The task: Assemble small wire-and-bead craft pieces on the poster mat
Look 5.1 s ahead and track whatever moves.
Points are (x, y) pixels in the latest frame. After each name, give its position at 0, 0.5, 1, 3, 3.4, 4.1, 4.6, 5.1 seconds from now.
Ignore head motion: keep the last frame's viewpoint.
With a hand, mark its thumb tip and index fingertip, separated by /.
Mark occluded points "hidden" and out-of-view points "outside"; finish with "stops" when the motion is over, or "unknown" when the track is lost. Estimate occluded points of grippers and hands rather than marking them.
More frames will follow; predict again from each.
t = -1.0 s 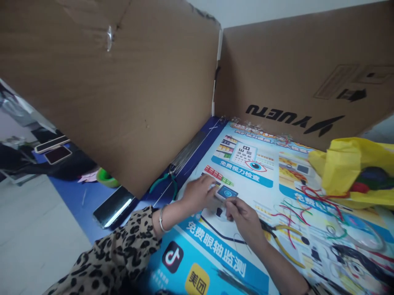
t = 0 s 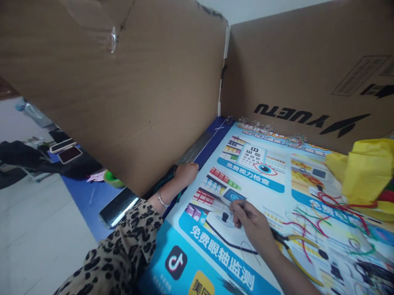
small wire craft piece: (231, 205) (231, 205) (231, 205) (243, 205) stops
left hand: (197, 171)/(196, 172) (194, 168)/(193, 168) (190, 168)/(191, 168) (209, 154)/(207, 152) (204, 160)/(203, 161) (192, 175)/(191, 177) (189, 172)/(189, 175) (191, 169)/(189, 170)

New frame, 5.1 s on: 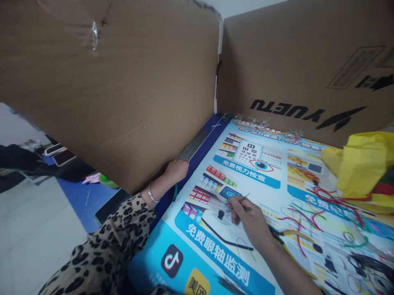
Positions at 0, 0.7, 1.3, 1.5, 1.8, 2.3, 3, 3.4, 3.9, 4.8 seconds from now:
left hand: (187, 168)/(186, 169) (186, 167)/(186, 168) (188, 165)/(189, 167) (188, 165)/(188, 166) (189, 163)/(188, 164) (194, 161)/(193, 162) (193, 160)/(193, 160) (196, 160)/(194, 159) (198, 162)/(195, 158) (184, 168)/(184, 171)

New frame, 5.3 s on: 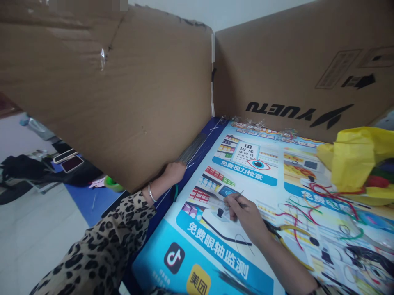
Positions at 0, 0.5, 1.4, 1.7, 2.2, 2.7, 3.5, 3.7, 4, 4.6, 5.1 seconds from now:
long silver wire strands: hidden hidden (197, 148) (196, 147) (218, 142) (259, 160) (236, 143) (240, 150) (229, 129) hidden hidden
right hand: (228, 196)/(228, 206) (228, 196)/(228, 205) (228, 196)/(227, 206) (229, 196)/(229, 207) (234, 193)/(229, 200) (235, 195)/(233, 200) (235, 196)/(238, 212) (234, 197)/(238, 213) (235, 195)/(231, 203) (235, 196)/(236, 206) (233, 197)/(234, 208)

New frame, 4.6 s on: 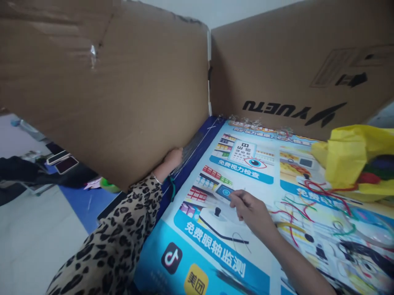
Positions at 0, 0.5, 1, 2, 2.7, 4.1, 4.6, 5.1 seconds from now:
small wire craft piece: (237, 196) (236, 197) (237, 197) (241, 196) (240, 205) (235, 206) stops
left hand: (184, 156)/(185, 154) (196, 158)/(195, 159) unknown
right hand: (233, 195)/(234, 205) (230, 196)/(232, 207) (232, 195)/(233, 205) (234, 195)/(235, 205) (237, 205)/(235, 213) stops

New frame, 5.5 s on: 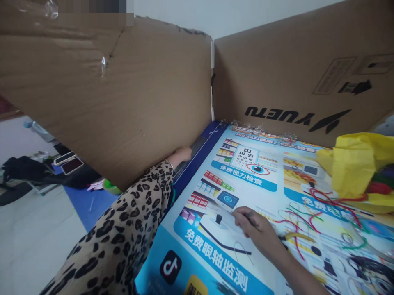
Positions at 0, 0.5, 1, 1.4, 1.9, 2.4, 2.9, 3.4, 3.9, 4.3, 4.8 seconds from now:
small wire craft piece: (234, 212) (234, 212) (234, 212) (234, 212) (235, 212) (234, 212) (234, 212) (234, 213) (254, 207) (251, 218) (245, 218)
fine flexible wire strand: hidden hidden hidden hidden hidden hidden hidden (197, 152) (216, 179) (225, 197) (206, 197)
left hand: (192, 158)/(190, 156) (192, 159)/(191, 156) (196, 157)/(194, 154) (194, 157)/(192, 154) (195, 156)/(193, 156) (194, 156)/(193, 154) (188, 167)/(191, 168) (186, 167)/(187, 170) (229, 195)/(230, 197) (250, 221)/(245, 224) (247, 232)/(244, 229)
right hand: (237, 213)/(234, 219) (237, 213)/(234, 219) (237, 214)/(234, 219) (237, 213)/(234, 218) (237, 213)/(234, 220) (237, 213)/(234, 219) (237, 214)/(234, 218) (237, 213)/(234, 218) (248, 204)/(244, 211) (254, 216)/(255, 220) (244, 224)/(244, 223)

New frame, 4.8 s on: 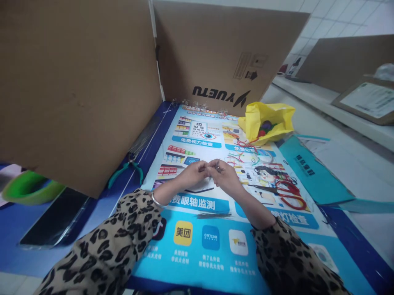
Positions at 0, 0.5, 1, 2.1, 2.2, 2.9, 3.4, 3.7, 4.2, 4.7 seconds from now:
fine flexible wire strand: (177, 162) (176, 163) (176, 163) (178, 162) (178, 162) (177, 163) (181, 167) (185, 165) stops
left hand: (211, 174)/(209, 174) (211, 177)/(210, 179) (210, 176)/(212, 179) (215, 177)/(214, 183) (215, 178)/(214, 184) (213, 177)/(214, 180) (214, 183)/(218, 173) (203, 177)/(210, 173) (204, 171)/(207, 172) (210, 174)/(210, 174)
right hand: (208, 169)/(208, 169) (207, 172)/(210, 166) (213, 173)/(208, 165) (211, 174)/(209, 173) (211, 173)/(209, 172) (210, 174)/(209, 168) (212, 173)/(210, 174) (210, 172)/(211, 178) (207, 175)/(207, 181) (211, 177)/(210, 183)

